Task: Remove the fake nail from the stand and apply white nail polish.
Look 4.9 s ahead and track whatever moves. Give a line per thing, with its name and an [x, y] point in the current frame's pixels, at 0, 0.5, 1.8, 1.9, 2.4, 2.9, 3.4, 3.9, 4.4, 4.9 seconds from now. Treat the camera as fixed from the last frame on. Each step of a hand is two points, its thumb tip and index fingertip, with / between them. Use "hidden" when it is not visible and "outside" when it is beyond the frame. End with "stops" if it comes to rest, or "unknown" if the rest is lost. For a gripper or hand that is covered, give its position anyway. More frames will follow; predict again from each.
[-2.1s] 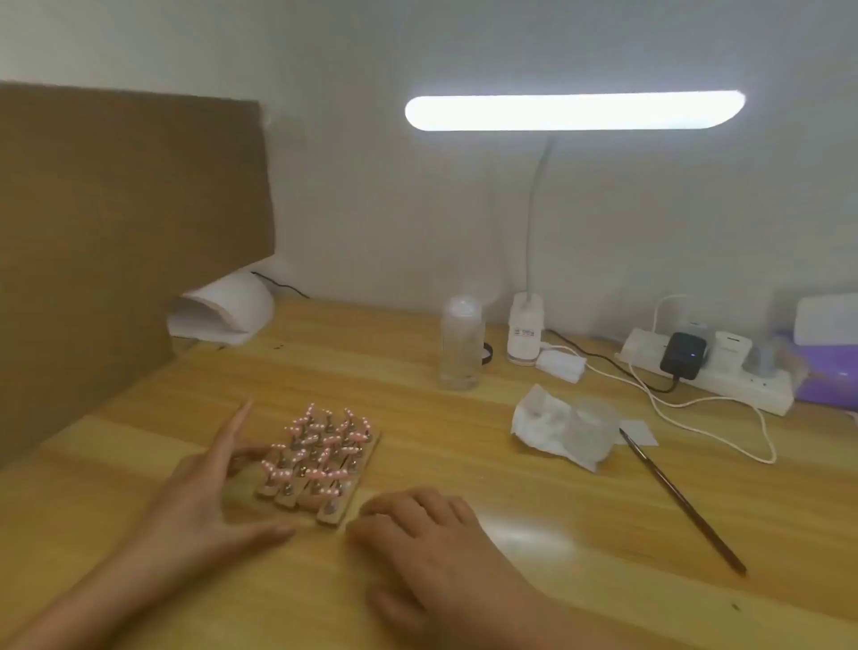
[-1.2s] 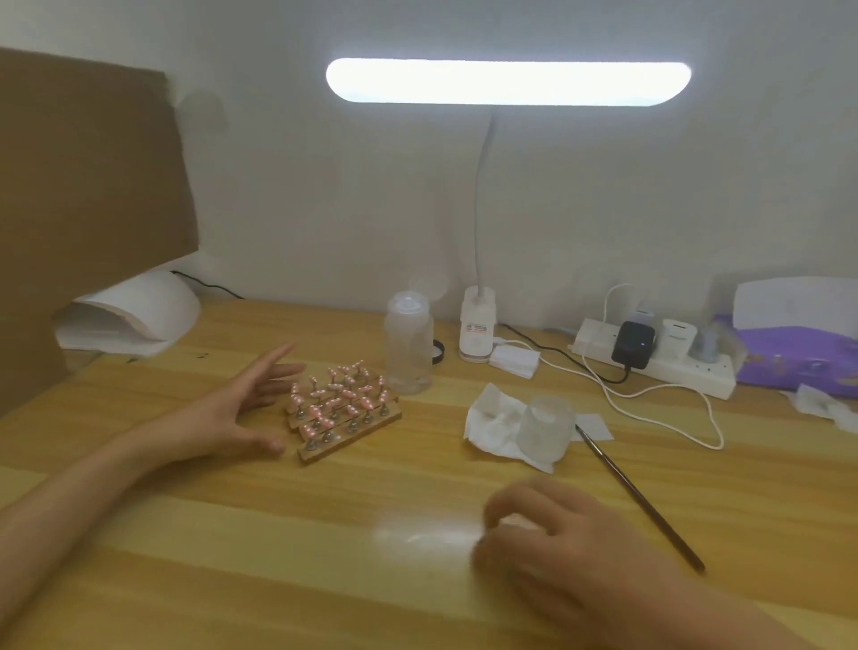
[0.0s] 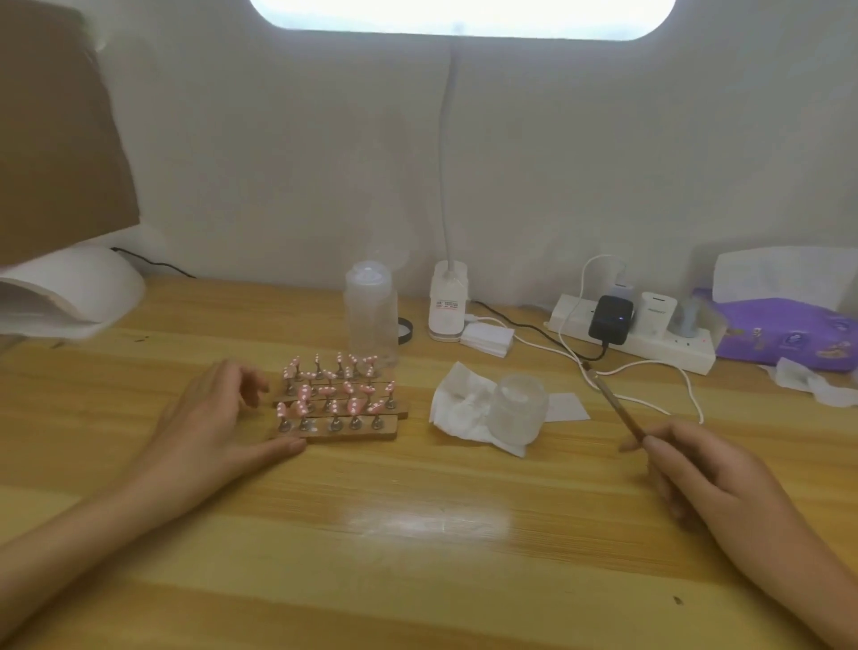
wooden nail stand strip: [341, 429] [333, 443] [547, 496] [539, 501] stops
thin brown nail brush: [627, 418] [642, 452] [570, 381] [561, 383] [526, 378] [554, 398] [582, 411] [656, 389] [662, 339] [626, 356]
small frosted jar: [517, 410] [517, 410] [517, 407] [517, 407] [488, 399] [524, 413] stops
crumpled white tissue: [471, 407] [471, 407] [477, 403] [475, 404] [463, 406] [472, 415] [502, 427] [517, 440] stops
pink dotted fake nail on metal peg: [283, 414] [279, 429] [493, 474] [491, 475] [491, 475] [491, 475] [491, 475] [491, 475] [473, 480] [465, 443]
pink dotted fake nail on metal peg: [303, 414] [299, 427] [517, 467] [509, 474] stops
left hand: [300, 448]/[273, 393] [286, 467]/[271, 444] [482, 483]/[493, 432] [483, 483]/[495, 435] [480, 492]/[492, 436] [460, 451]/[492, 442] [485, 440]/[517, 444] [497, 517]/[490, 485] [478, 500]/[479, 485] [473, 446]/[472, 451]
right hand: [641, 445]/[625, 447] [665, 444]/[625, 424] [529, 447]/[531, 390] [522, 444]/[520, 391] [490, 424]/[489, 385] [513, 433]/[528, 425] [548, 439]/[561, 437] [634, 386]/[621, 366] [663, 323]/[650, 321] [637, 333]/[625, 348]

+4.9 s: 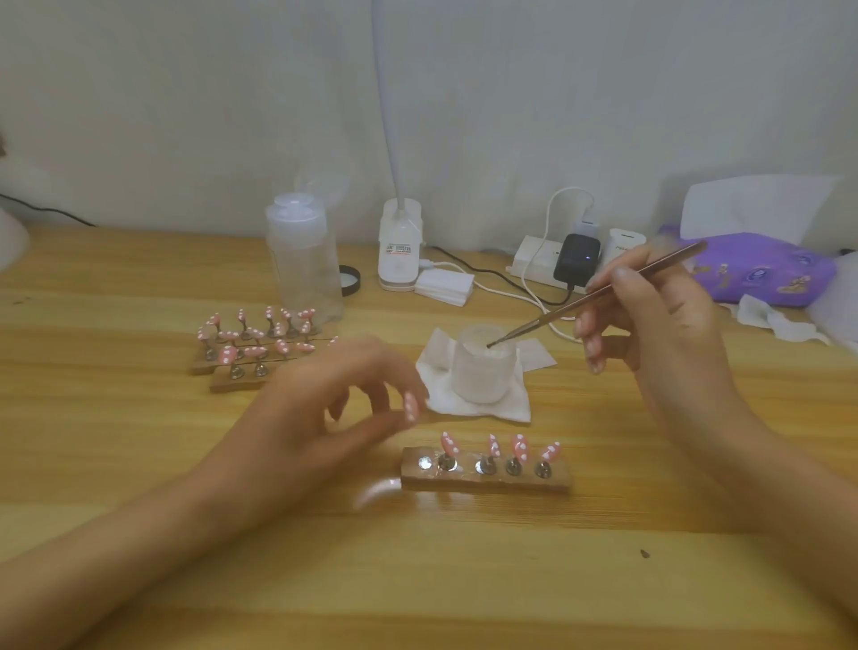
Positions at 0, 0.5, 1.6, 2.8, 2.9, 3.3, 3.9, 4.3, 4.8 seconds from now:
thin brown nail brush: [597, 295] [559, 308] [575, 318] [567, 320] [560, 324] [571, 321] [571, 321] [598, 301] [568, 313]
pink dotted fake nail on metal peg: [410, 406] [459, 308] [461, 343] stops
left hand: [421, 409]/[419, 416] [454, 316]/[464, 320] [453, 350]/[452, 348] [450, 353]/[442, 357] stops
right hand: [608, 268]/[595, 286] [552, 298]/[554, 310] [601, 301]/[601, 317] [587, 303]/[591, 319] [582, 306]/[584, 321] [588, 305]/[592, 320] [589, 302]/[595, 319] [610, 277]/[611, 297] [571, 294]/[573, 314]

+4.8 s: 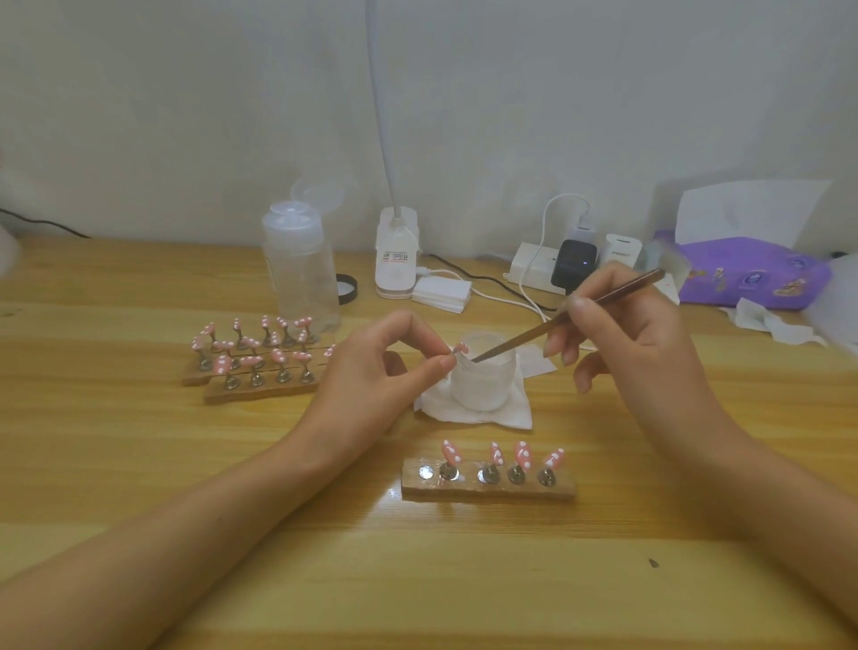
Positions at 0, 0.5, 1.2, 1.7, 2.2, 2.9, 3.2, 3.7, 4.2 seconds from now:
right hand: [571, 297]/[573, 318] [603, 306]/[607, 320] [591, 308]/[590, 321] [589, 309]/[588, 323] [589, 310]/[588, 324] [590, 309]/[589, 322] [588, 309]/[586, 322] [590, 306]/[591, 320] [598, 310]/[597, 321]

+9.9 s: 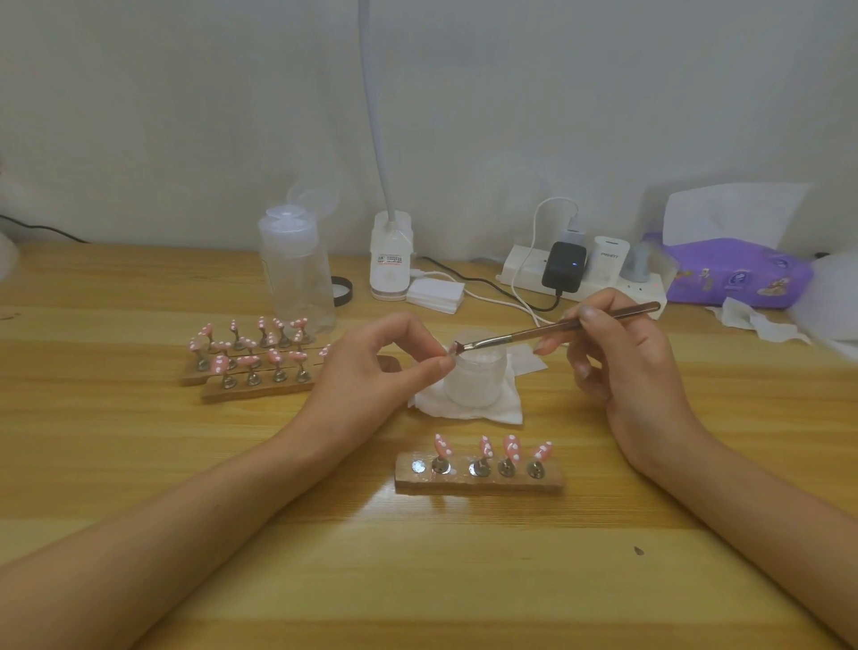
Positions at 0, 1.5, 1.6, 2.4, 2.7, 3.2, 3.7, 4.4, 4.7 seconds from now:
thin brown nail brush: [558, 327] [637, 315] [632, 313] [612, 312] stops
pink dotted fake nail on metal peg: [454, 350] [429, 333] [427, 303] [417, 449] stops
pink dotted fake nail on metal peg: [441, 450] [441, 450] [441, 450] [441, 450] [441, 450] [441, 450] [441, 450] [444, 448] [453, 477]
left hand: [455, 360]/[442, 365] [425, 330]/[413, 327] [420, 304]/[407, 306] [421, 464]/[417, 453] [428, 478]/[426, 449] [433, 460]/[411, 456] [436, 465]/[414, 454] [453, 470]/[450, 459] [459, 466]/[454, 468]
right hand: [578, 305]/[574, 320] [656, 309]/[650, 307] [651, 312]/[643, 310] [635, 295]/[636, 311] [635, 295]/[629, 311] [634, 296]/[630, 315] [636, 293]/[632, 309] [634, 292]/[630, 309] [628, 289]/[631, 311]

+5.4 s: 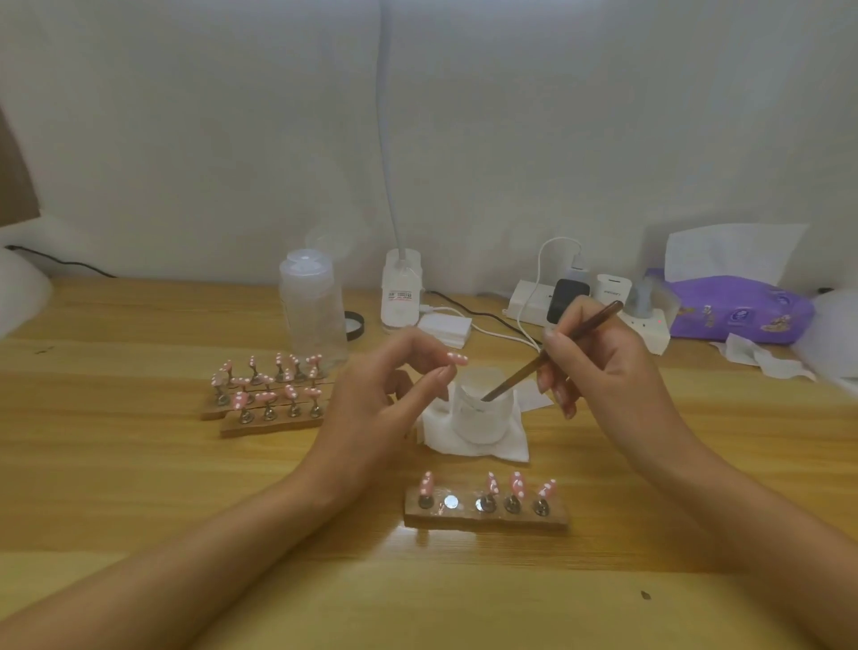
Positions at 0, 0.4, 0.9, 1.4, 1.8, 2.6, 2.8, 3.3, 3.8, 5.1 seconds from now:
thin brown nail brush: [552, 352] [570, 356] [572, 359] [558, 364] [565, 363] [565, 364] [561, 366] [558, 364] [566, 359] [567, 362]
pink dotted fake nail on metal peg: [456, 359] [460, 369] [465, 378] [464, 385] stops
left hand: [454, 371]/[462, 366] [453, 379]/[459, 373] [457, 389]/[451, 383] [453, 389]/[448, 390] [451, 394]/[444, 395] stops
right hand: [543, 326]/[553, 349] [587, 327]/[588, 350] [590, 339]/[594, 355] [578, 340]/[580, 362] [586, 341]/[588, 359] [584, 339]/[587, 359] [576, 340]/[582, 362] [577, 338]/[580, 361] [584, 337]/[587, 356] [585, 336]/[588, 357]

